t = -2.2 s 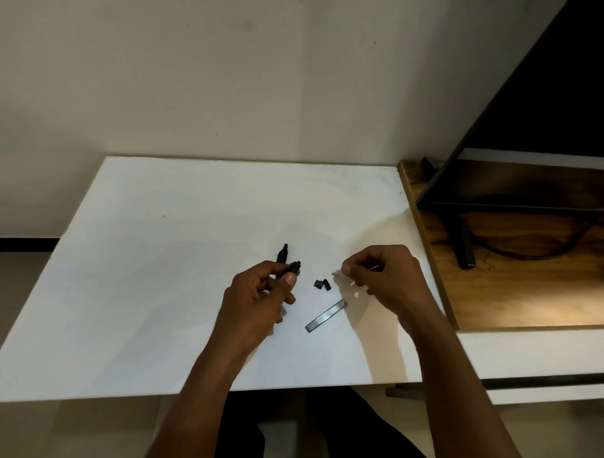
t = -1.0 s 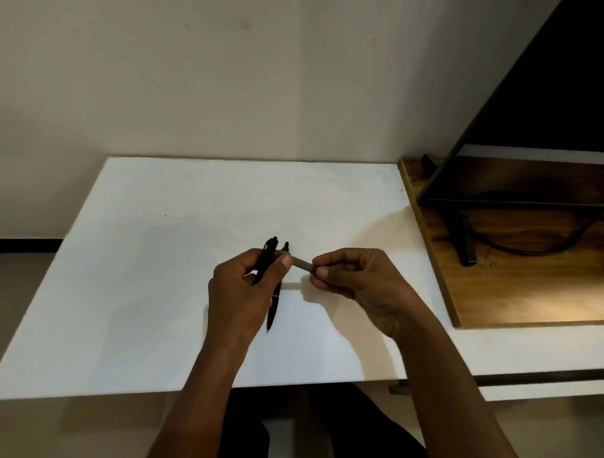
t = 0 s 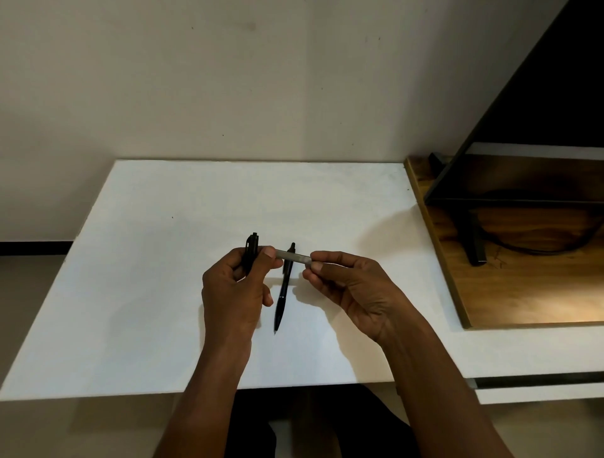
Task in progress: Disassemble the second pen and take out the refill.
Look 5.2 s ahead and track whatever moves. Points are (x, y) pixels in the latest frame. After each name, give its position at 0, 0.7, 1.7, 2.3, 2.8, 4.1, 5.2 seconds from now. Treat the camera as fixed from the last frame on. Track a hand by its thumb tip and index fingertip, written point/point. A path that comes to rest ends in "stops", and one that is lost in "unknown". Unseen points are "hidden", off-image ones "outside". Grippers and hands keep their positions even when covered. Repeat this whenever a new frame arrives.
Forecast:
black mechanical pencil: (247, 277) (249, 277) (246, 295) (252, 299) (252, 302) (241, 276) (240, 289)
translucent gray lead case: (292, 256) (293, 257) (279, 253) (280, 255) (280, 256) (284, 254) (275, 252)
left hand: (266, 246)/(271, 253) (270, 244)/(274, 252) (261, 254)/(267, 260) (266, 259)/(268, 266) (268, 263)/(269, 269) (260, 245)/(266, 254) (256, 252)/(264, 260)
right hand: (313, 271)/(311, 260) (313, 273)/(305, 262) (318, 248)/(317, 242) (322, 244)/(317, 235) (314, 242)/(316, 235) (314, 257)/(302, 257) (315, 252)/(310, 252)

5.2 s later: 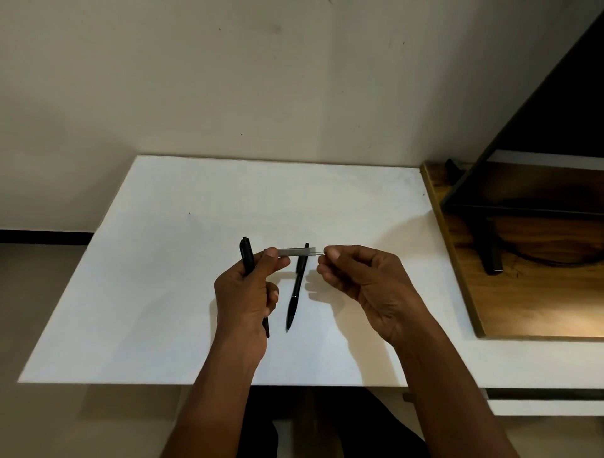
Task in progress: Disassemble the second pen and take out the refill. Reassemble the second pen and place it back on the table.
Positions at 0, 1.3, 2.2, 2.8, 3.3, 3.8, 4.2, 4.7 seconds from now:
black mechanical pencil: (256, 286) (281, 301) (280, 288) (296, 294) stops
translucent gray lead case: (293, 251) (331, 268) (354, 306) stops
thin pencil lead refill: (320, 252) hidden hidden (340, 251) (338, 254) (339, 254) hidden hidden
left hand: (273, 250)/(280, 259) (310, 274)/(313, 278) (305, 266)/(305, 270) (325, 272)/(327, 278) (325, 272)/(326, 274) (325, 273)/(328, 277) (325, 270)/(328, 269) (323, 268)/(327, 269)
right hand: (331, 253)/(326, 253) (354, 262)/(348, 263) (370, 292)/(375, 293) (361, 236)/(364, 228) (356, 240)/(358, 232) (357, 238)/(362, 231) (338, 243)/(337, 244) (357, 274)/(356, 272)

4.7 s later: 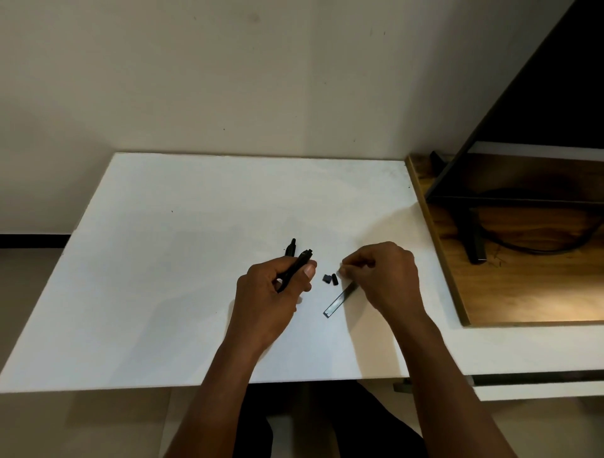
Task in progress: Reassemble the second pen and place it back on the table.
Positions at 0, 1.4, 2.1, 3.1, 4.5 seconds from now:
small black pencil end cap: (334, 280) (334, 280) (334, 280) hidden (315, 253)
tiny white pencil eraser: (342, 269) (313, 256) (311, 253) hidden hidden
left hand: (308, 263)/(312, 263) (312, 269)/(318, 269) (307, 266)/(313, 267) (302, 265)/(310, 246) (311, 267)/(308, 265)
right hand: (343, 268)/(342, 265) (320, 257)/(314, 253) (349, 255)/(348, 250) (337, 251)/(337, 249) (318, 251)/(313, 248)

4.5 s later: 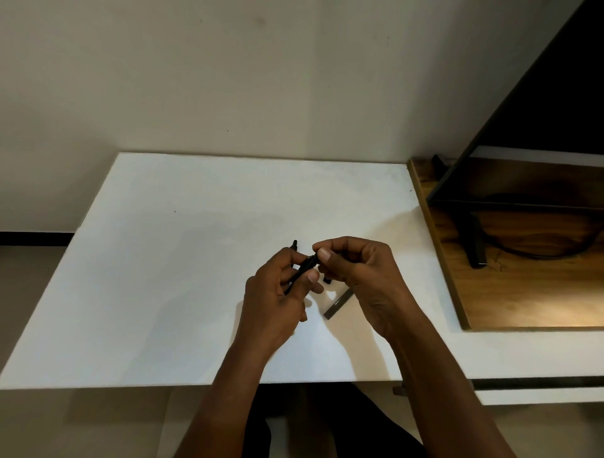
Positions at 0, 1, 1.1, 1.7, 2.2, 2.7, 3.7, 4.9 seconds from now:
black mechanical pencil: (287, 288) (394, 270) (395, 273) (400, 274) (398, 274) (399, 274) (396, 273) (370, 266)
small black pencil end cap: (318, 255) (424, 243) (425, 247) (430, 248) (431, 245) (430, 246) (427, 245) (395, 232)
left hand: (314, 269)/(311, 267) (325, 288)/(336, 281) (329, 289)/(337, 282) (332, 288)/(340, 281) (332, 285)/(340, 278) (331, 285)/(340, 279) (333, 288)/(341, 281) (266, 256)/(273, 258)
right hand: (322, 253)/(316, 250) (416, 231)/(410, 258) (413, 235)/(413, 262) (418, 235)/(419, 261) (419, 233)/(419, 260) (416, 234)/(418, 259) (415, 232)/(417, 259) (373, 234)/(365, 224)

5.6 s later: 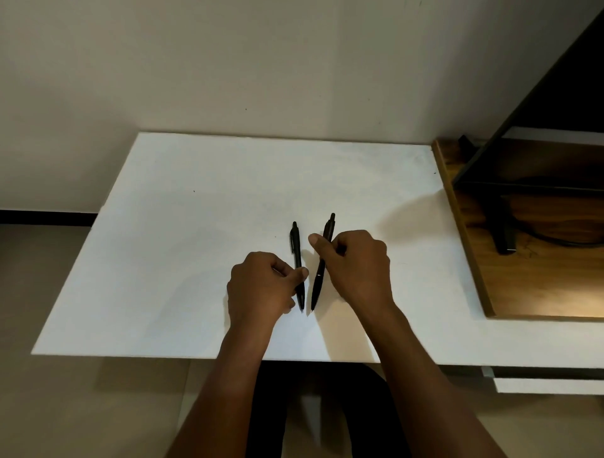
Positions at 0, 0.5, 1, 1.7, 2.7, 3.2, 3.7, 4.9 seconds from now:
black mechanical pencil: (298, 266) (305, 266) (301, 239) stops
translucent gray lead case: (370, 283) (370, 283) (370, 283) (370, 283) (365, 266) (366, 265) (380, 271) (350, 263)
dark square lead case cap: (348, 262) (348, 262) (348, 262) hidden hidden hidden hidden (342, 243)
small black pencil end cap: (333, 216) (319, 224) (314, 227) stops
left hand: (308, 264)/(296, 279) (312, 262)/(301, 270) (305, 249)/(298, 263) (337, 263)/(333, 265) (349, 275)/(344, 273) (351, 265)/(347, 264) (354, 275)/(354, 271) (312, 249)/(305, 252)
right hand: (315, 230)/(334, 265) (309, 240)/(329, 249) (364, 228)/(363, 231) (346, 260)/(347, 258) (383, 257)/(377, 253) (381, 258)/(377, 250) (394, 269)/(382, 263) (331, 244)/(350, 257)

